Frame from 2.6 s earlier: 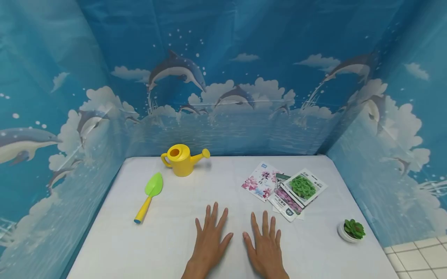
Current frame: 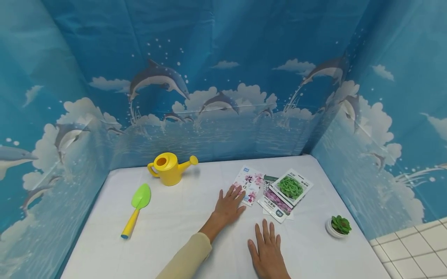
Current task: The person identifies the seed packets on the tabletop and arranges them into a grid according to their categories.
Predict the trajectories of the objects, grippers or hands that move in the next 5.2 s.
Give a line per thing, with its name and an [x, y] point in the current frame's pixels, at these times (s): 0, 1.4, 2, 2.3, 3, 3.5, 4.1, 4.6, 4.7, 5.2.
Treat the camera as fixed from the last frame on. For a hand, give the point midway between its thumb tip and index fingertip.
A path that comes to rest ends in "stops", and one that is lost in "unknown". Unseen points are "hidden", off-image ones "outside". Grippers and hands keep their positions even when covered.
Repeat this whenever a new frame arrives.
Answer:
pink blossom seed packet: [246, 185] [227, 190] [220, 196] [216, 200] [213, 207] [213, 210] [213, 211] [212, 214] stops
left hand: [252, 199] [232, 203] [227, 210] [226, 215] [224, 224] [224, 225] [222, 207] unknown

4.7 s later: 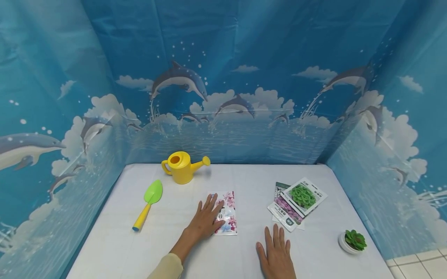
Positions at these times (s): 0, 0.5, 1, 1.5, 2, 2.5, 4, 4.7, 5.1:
pink blossom seed packet: [221, 215] [221, 218] [219, 226] [218, 234] [217, 237] stops

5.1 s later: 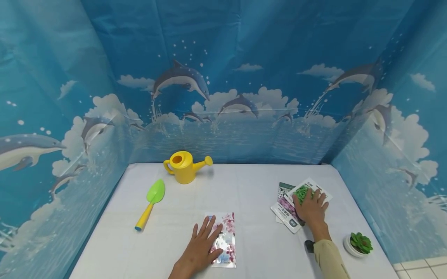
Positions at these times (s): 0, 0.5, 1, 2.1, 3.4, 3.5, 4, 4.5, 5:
green herb seed packet: [308, 196] [304, 196] [300, 195] [286, 197] [271, 204] [270, 206] [266, 210] [259, 217] [255, 223]

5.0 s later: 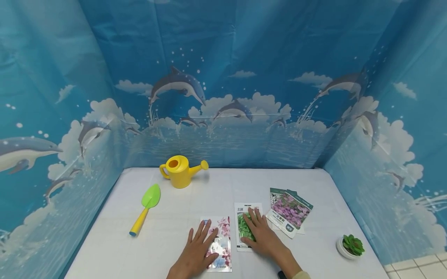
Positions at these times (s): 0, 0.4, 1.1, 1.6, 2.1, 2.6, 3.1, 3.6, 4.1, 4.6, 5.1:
green herb seed packet: [250, 226] [248, 232] [248, 240] [249, 245] stops
left hand: [225, 240] [225, 241] [225, 241] [224, 244] [224, 246] [225, 246] [224, 244] [225, 242] [228, 240] [244, 231] [270, 230]
right hand: [249, 226] [247, 232] [246, 240] [247, 243] [249, 245] [249, 246] [249, 247] [249, 248] [249, 247] [267, 236] [292, 233]

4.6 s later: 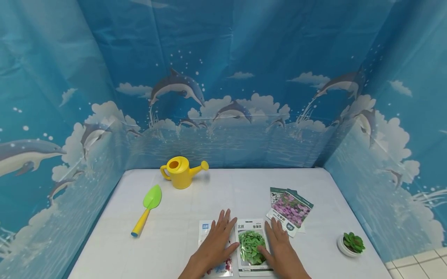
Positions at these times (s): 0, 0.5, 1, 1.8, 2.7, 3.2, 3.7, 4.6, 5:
purple flower seed packet: [290, 212] [290, 212] [290, 212] [290, 211] [287, 209] [281, 205] [276, 201] [258, 193] [250, 191]
left hand: [244, 230] [270, 229] [286, 230] [286, 232] [285, 231] [281, 227] [279, 221] [264, 213] [256, 211]
right hand: [268, 235] [292, 232] [299, 234] stops

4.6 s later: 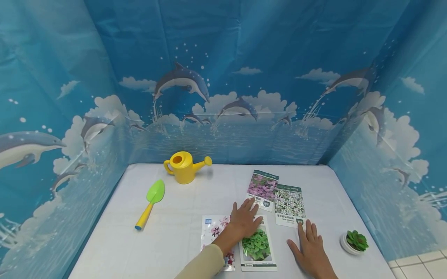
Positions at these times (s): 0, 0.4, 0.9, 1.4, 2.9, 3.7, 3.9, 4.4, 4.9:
purple flower seed packet: [262, 190] [254, 188] [245, 187] [236, 186] [219, 191] stops
white flower seed packet: [290, 205] [290, 205] [290, 205] [290, 205] [290, 205] [289, 203] [289, 203] [285, 199] [282, 194]
left hand: [267, 210] [260, 209] [252, 208] [244, 208] [229, 214] stops
right hand: [301, 233] [300, 232] [299, 231] [299, 231] [299, 229] [299, 229] [298, 228] [295, 223] [291, 218]

